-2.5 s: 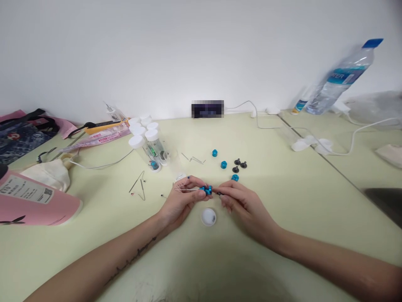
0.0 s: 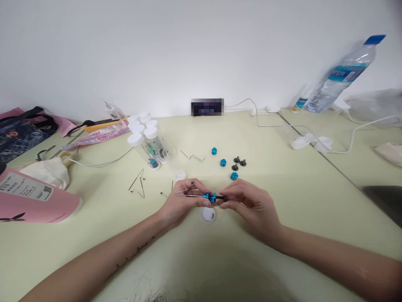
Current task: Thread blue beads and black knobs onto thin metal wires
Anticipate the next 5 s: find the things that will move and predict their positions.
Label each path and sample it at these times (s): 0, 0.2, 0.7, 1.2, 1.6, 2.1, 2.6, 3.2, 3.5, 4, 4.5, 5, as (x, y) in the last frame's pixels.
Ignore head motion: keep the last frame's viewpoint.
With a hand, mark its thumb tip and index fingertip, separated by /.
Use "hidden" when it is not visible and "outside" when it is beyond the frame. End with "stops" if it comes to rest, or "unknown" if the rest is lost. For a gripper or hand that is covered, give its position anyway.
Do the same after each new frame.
blue bead assembly with thin metal wires: (210, 197) (210, 197) (211, 198) (210, 196) (206, 187) (206, 189) (207, 189) (208, 192) (208, 193) (207, 190) stops
black knob with threaded stem: (223, 198) (223, 198) (223, 198) (222, 196) (217, 188) (217, 188) (217, 188) (220, 192) (221, 192) (219, 189) stops
left hand: (213, 205)/(208, 194) (212, 204)/(209, 194) (212, 206)/(209, 195) (212, 201)/(207, 192) (206, 192)/(202, 187) (207, 192)/(203, 187) (207, 192)/(202, 187) (209, 197)/(205, 190) (210, 197)/(205, 190) (209, 195)/(205, 189) (208, 193)/(204, 188) (208, 191)/(203, 187)
right hand: (224, 201)/(220, 196) (223, 202)/(221, 196) (224, 200)/(227, 197) (225, 193)/(224, 195) (230, 180)/(219, 171) (225, 185)/(214, 195) (220, 196)/(218, 185) (224, 196)/(220, 191) (223, 194)/(220, 191) (234, 183)/(222, 179) (233, 186)/(216, 185) (234, 186)/(218, 179)

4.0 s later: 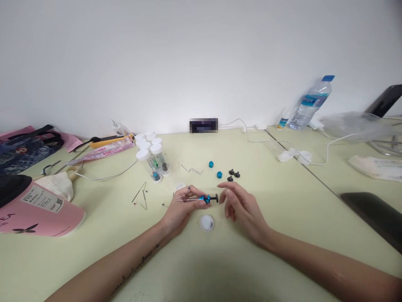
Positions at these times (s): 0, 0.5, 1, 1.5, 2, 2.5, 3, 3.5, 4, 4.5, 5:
right hand: (228, 191)/(218, 189) (227, 194)/(213, 194) (228, 195)/(215, 189) (227, 195)/(216, 187) (226, 197)/(214, 194) (224, 197)/(214, 193) (225, 198)/(213, 186) (225, 199)/(212, 192) (225, 199)/(212, 192) (225, 200)/(211, 193) (226, 203)/(211, 192)

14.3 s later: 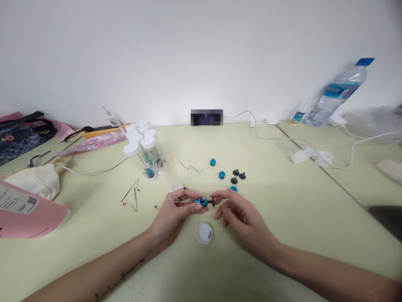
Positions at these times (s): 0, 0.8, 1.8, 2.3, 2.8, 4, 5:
blue bead assembly with thin metal wires: (202, 201) (202, 201) (203, 202) (203, 202) (203, 202) (203, 203) (207, 214)
black knob with threaded stem: (212, 201) (212, 201) (213, 202) (213, 201) (213, 202) (213, 203) (217, 213)
left hand: (203, 206)/(200, 199) (203, 205)/(200, 199) (204, 206)/(200, 199) (204, 206)/(200, 199) (204, 206)/(201, 199) (205, 208)/(201, 201) (209, 221)/(204, 212)
right hand: (225, 210)/(213, 198) (225, 209)/(213, 197) (226, 208)/(212, 192) (224, 209)/(212, 196) (224, 210)/(214, 199) (222, 208)/(214, 199) (214, 217)/(218, 218)

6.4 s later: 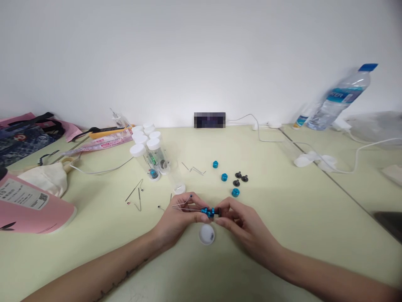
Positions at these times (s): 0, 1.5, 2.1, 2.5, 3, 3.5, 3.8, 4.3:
left hand: (210, 218)/(205, 210) (210, 223)/(206, 211) (212, 225)/(207, 214) (212, 226)/(207, 215) (211, 220)/(206, 210) (212, 223)/(207, 213) stops
right hand: (216, 217)/(219, 219) (215, 224)/(221, 221) (216, 219)/(224, 230) (214, 222)/(226, 231) (222, 209)/(222, 223) (217, 212)/(226, 227) (215, 218)/(223, 222) (216, 217)/(223, 220)

